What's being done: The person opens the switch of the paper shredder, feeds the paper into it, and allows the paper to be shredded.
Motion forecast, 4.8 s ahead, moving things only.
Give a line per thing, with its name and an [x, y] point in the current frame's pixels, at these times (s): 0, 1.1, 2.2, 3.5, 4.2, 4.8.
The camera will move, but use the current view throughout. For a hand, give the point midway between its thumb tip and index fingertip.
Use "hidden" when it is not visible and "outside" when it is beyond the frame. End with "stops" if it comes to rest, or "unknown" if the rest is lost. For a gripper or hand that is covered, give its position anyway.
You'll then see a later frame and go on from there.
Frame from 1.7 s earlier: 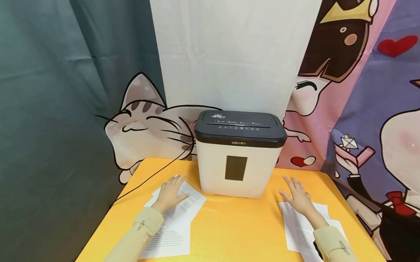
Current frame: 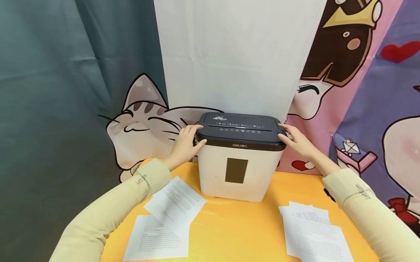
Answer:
left hand: [204, 134] [226, 117] [219, 123] stops

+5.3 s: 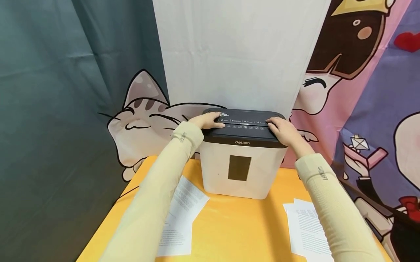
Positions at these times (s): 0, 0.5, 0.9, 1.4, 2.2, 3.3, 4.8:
left hand: [223, 118] [222, 117] [215, 120] [201, 123] [187, 150] [160, 200] [167, 188]
right hand: [269, 122] [269, 122] [271, 123] [264, 136] [259, 161] [213, 208] [197, 219]

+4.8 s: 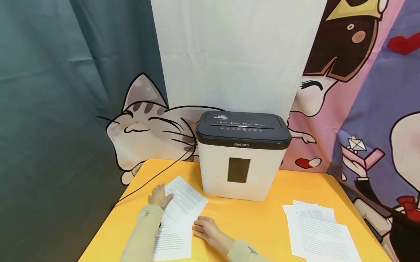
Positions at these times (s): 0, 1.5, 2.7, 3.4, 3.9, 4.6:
printed paper sheet: [182, 205] [182, 204] [189, 203] [199, 201] [207, 204] [216, 208]
left hand: [166, 191] [161, 194] [171, 199] [181, 199] [186, 201] [193, 207]
right hand: [196, 222] [197, 218] [204, 209] [218, 205] [227, 205] [239, 209]

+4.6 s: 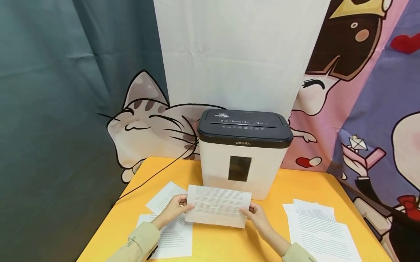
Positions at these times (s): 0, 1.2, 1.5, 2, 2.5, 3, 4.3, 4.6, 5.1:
printed paper sheet: [218, 207] [226, 192] [229, 184] [233, 171] [236, 156] [241, 138] [247, 103] stops
left hand: [194, 206] [198, 195] [195, 187] [196, 175] [199, 158] [203, 139] [211, 101] [213, 100] [214, 103]
right hand: [240, 207] [257, 194] [260, 188] [267, 176] [273, 162] [279, 144] [282, 107] [280, 107] [279, 107]

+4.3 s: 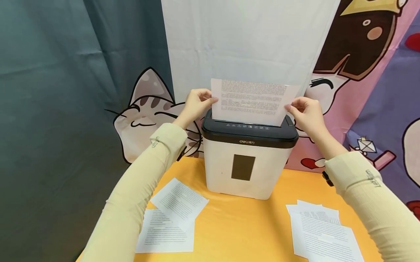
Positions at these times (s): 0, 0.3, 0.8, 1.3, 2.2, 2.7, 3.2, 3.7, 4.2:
printed paper sheet: [251, 103] [252, 102] [251, 104] [249, 106] [249, 111] [249, 112] [248, 117] [247, 123] hidden
left hand: [216, 100] [218, 98] [219, 101] [218, 104] [218, 113] stops
right hand: [287, 107] [286, 106] [284, 107] [281, 111] [280, 116] [280, 119] [280, 121] [278, 120] [274, 119]

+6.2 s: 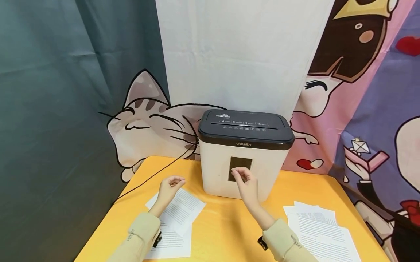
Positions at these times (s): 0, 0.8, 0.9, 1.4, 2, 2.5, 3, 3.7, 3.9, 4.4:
printed paper sheet: [178, 208] [178, 208] [178, 208] [178, 208] [178, 208] [179, 207] [180, 209] [185, 209] [189, 208] [195, 204]
left hand: [183, 182] [169, 188] [166, 188] [153, 192] [157, 195] [159, 201] [159, 206] [163, 207] [165, 207] [171, 207]
right hand: [233, 172] [209, 199] [206, 203] [202, 215] [201, 217] [198, 217] [199, 218] [210, 220] [214, 218] [224, 212]

